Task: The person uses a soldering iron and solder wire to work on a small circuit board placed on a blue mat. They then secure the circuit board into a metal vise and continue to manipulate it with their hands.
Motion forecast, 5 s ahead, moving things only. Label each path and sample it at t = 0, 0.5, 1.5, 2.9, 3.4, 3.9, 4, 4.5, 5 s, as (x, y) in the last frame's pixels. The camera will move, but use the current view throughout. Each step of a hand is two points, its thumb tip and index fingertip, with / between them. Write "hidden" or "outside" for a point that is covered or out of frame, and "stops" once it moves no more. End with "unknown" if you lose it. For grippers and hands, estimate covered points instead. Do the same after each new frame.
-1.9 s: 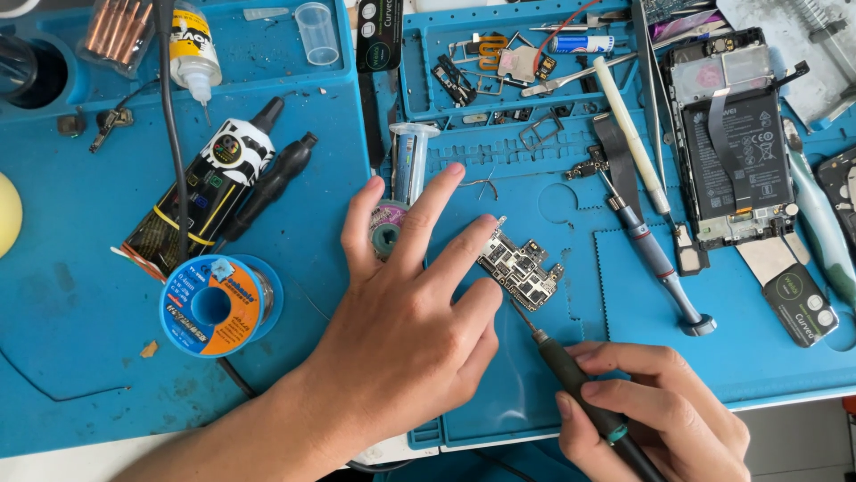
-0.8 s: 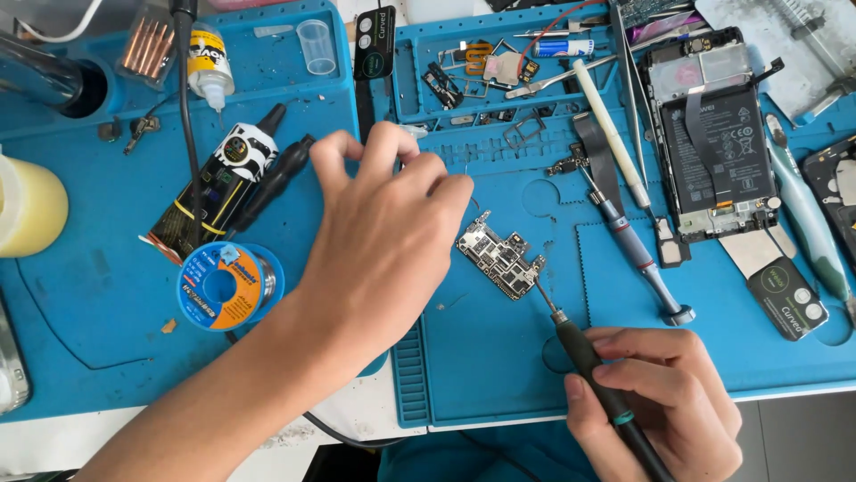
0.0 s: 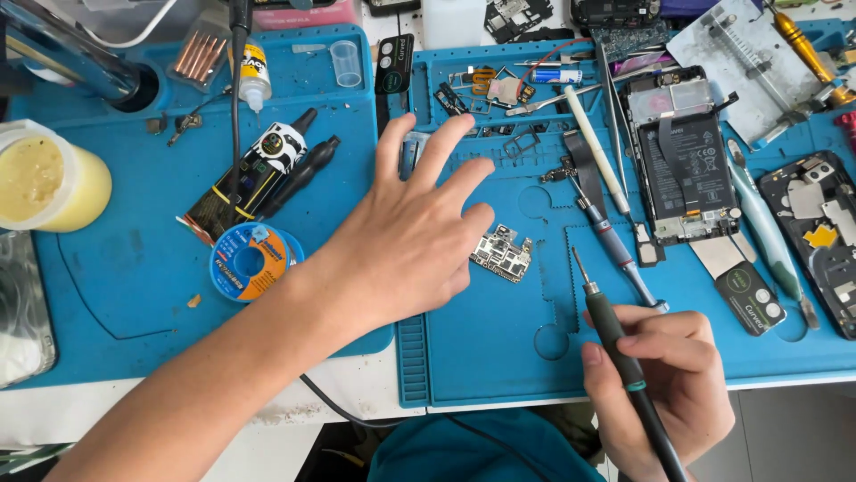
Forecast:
soldering iron with dark green grip: (621, 356) (697, 300) (706, 313) hidden hidden hidden hidden outside outside
small phone circuit board: (500, 254) (543, 273) (537, 258) (502, 251) (502, 251) (502, 251) (502, 251) (502, 251) (501, 270)
left hand: (449, 245)/(446, 240) (491, 282)/(481, 273) (489, 274)/(486, 264) (192, 463)/(200, 376) (218, 457)/(226, 414) (219, 433)/(204, 393) (221, 437)/(200, 396) (376, 387)/(378, 347) (403, 289)/(415, 245)
right hand: (587, 344)/(626, 345) (581, 338)/(648, 318) (603, 322)/(658, 321) unknown

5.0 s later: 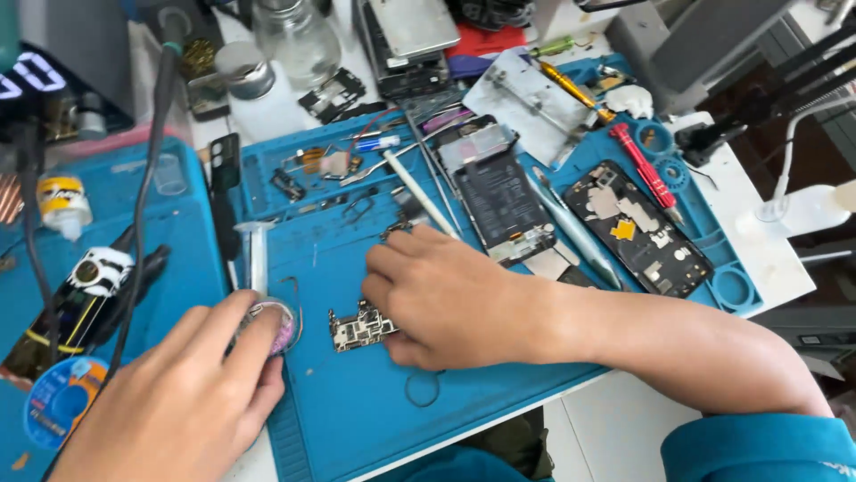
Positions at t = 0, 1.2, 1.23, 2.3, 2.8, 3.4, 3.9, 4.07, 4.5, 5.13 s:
small phone circuit board: (365, 327) (343, 265) (344, 263) (247, 309) (307, 346) (349, 308) (382, 283) (380, 290) (378, 323) (397, 301)
desoldering wick spool with pink and white label: (269, 327) (302, 221) (301, 220) (314, 222) stops
flat metal circuit board vise: (531, 107) (526, 104) (527, 103) (454, 349) (374, 394) (362, 362) (359, 359) (364, 360) (371, 362) (376, 376)
left hand: (271, 371)/(272, 325) (351, 294)/(332, 222) (353, 294)/(335, 222) (230, 325)/(237, 333) (312, 387)/(313, 358) (360, 336)/(367, 311) (300, 351)/(289, 315) (319, 346)/(316, 311) (319, 361)/(341, 308) (325, 369)/(324, 398)
right hand: (392, 347)/(388, 298) (557, 136)/(570, 123) (557, 135)/(570, 127) (510, 359)/(517, 355) (385, 388)/(412, 376) (368, 304)/(337, 262) (395, 266)/(354, 251) (388, 272)/(351, 258) (411, 329)/(340, 269) (436, 296)/(380, 260)

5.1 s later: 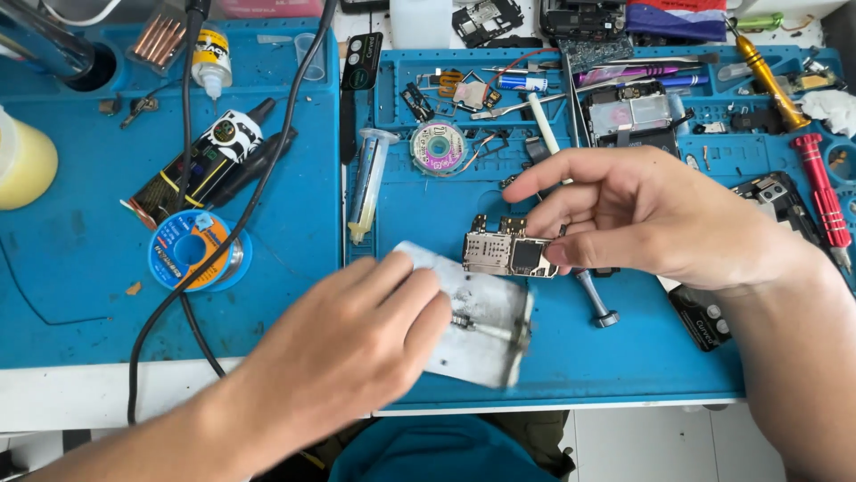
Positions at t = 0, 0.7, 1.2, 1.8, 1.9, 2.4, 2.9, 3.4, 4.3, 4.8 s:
small phone circuit board: (510, 250) (452, 265) (452, 274) (448, 276) (448, 276) (447, 274) (448, 273) (454, 271) (453, 266) (454, 258)
left hand: (420, 295)/(412, 323) (488, 368)/(463, 347) (437, 314)/(443, 241) (439, 291)/(441, 240) (439, 294)/(438, 242) (434, 300)/(429, 242) (425, 291)/(437, 238) (424, 296)/(441, 225) (424, 291)/(441, 215) (427, 281)/(443, 211)
right hand: (555, 257)/(504, 202) (500, 273)/(480, 221) (492, 271)/(469, 227) (493, 310)/(477, 250) (490, 320)/(474, 245) (481, 315)/(478, 245) (486, 314)/(478, 249) (497, 312)/(469, 231) (493, 305)/(466, 229) (487, 298)/(462, 230)

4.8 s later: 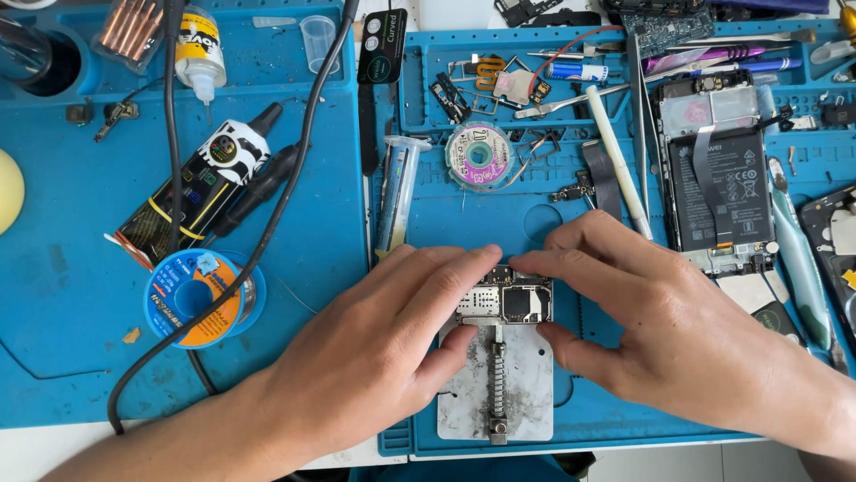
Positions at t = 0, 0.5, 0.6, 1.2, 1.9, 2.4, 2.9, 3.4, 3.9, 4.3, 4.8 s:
small phone circuit board: (504, 297) (504, 296) (504, 296) (502, 297) (497, 297) (497, 296) (494, 297) (494, 296) (495, 295) (494, 298) (503, 322)
left hand: (474, 327)/(498, 250) (475, 332)/(503, 257) (475, 324)/(501, 257) (471, 333)/(494, 276) (469, 331)/(486, 273) (470, 331)/(492, 265) (469, 332)/(492, 260) (465, 324)/(489, 259) (465, 331)/(489, 257) (469, 335)/(487, 261) (482, 394)/(498, 294)
right hand: (540, 339)/(509, 258) (538, 336)/(509, 257) (539, 337)/(505, 256) (528, 330)/(505, 279) (522, 332)/(507, 278) (524, 328)/(515, 278) (554, 289)/(513, 277) (544, 280)/(509, 270) (531, 333)/(513, 268) (530, 321)/(515, 270) (557, 323)/(513, 285)

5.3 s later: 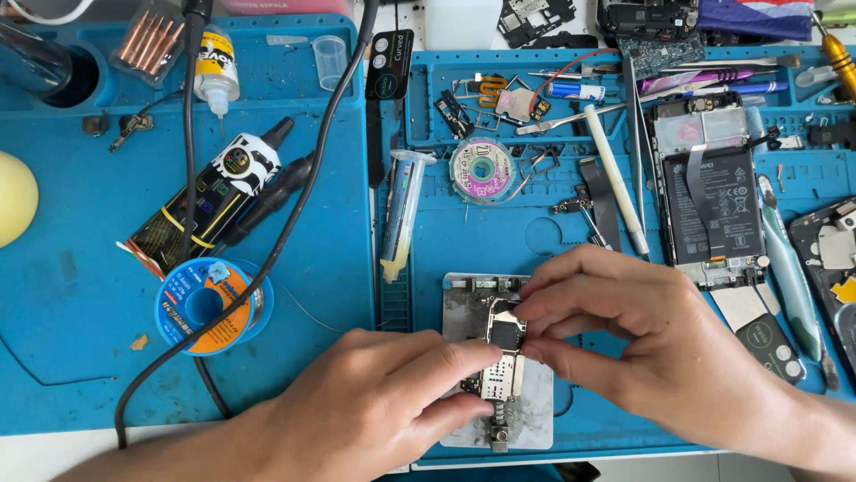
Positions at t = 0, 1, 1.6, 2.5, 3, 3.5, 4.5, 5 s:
left hand: (488, 408)/(494, 357) (493, 401)/(473, 346) (496, 406)/(481, 332) (492, 407)/(468, 354) (487, 401)/(467, 355) (481, 388)/(469, 356) (482, 376)/(471, 353) (479, 386)/(480, 345)
right hand: (531, 350)/(512, 328) (526, 349)/(528, 307) (528, 337)/(537, 309) (490, 473)/(538, 379) (488, 459)/(549, 399) (486, 455)/(565, 437) (481, 450)/(564, 463) (483, 444)/(579, 459)

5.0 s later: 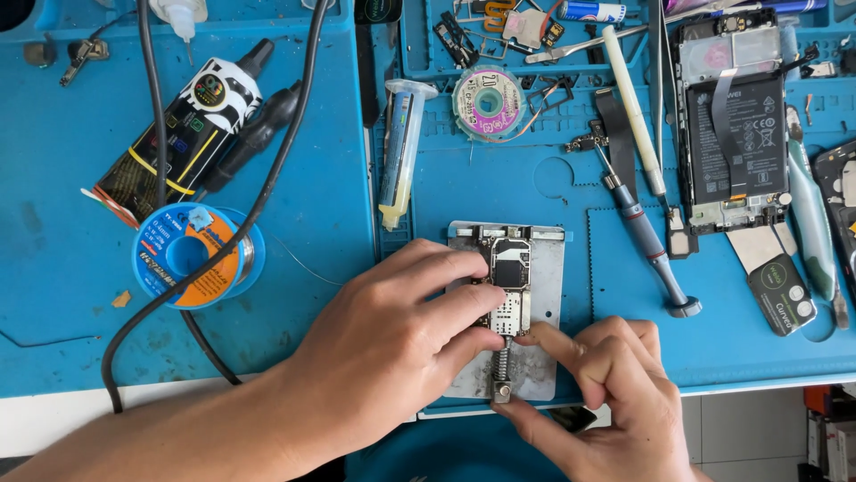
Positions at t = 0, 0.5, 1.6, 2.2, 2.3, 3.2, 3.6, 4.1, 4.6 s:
left hand: (498, 338)/(499, 295) (483, 338)/(501, 271) (487, 345)/(536, 197) (501, 343)/(533, 189) (497, 340)/(533, 189) (489, 332)/(534, 179) (481, 337)/(530, 183) (473, 333)/(524, 228) (491, 351)/(531, 229)
right hand: (500, 395)/(600, 406) (533, 353)/(526, 316) (563, 253)/(535, 232) (560, 246)/(544, 222) (565, 244)/(544, 222) (552, 252)/(546, 226) (549, 263)/(535, 227) (543, 258)/(544, 226) (569, 291)/(557, 263)

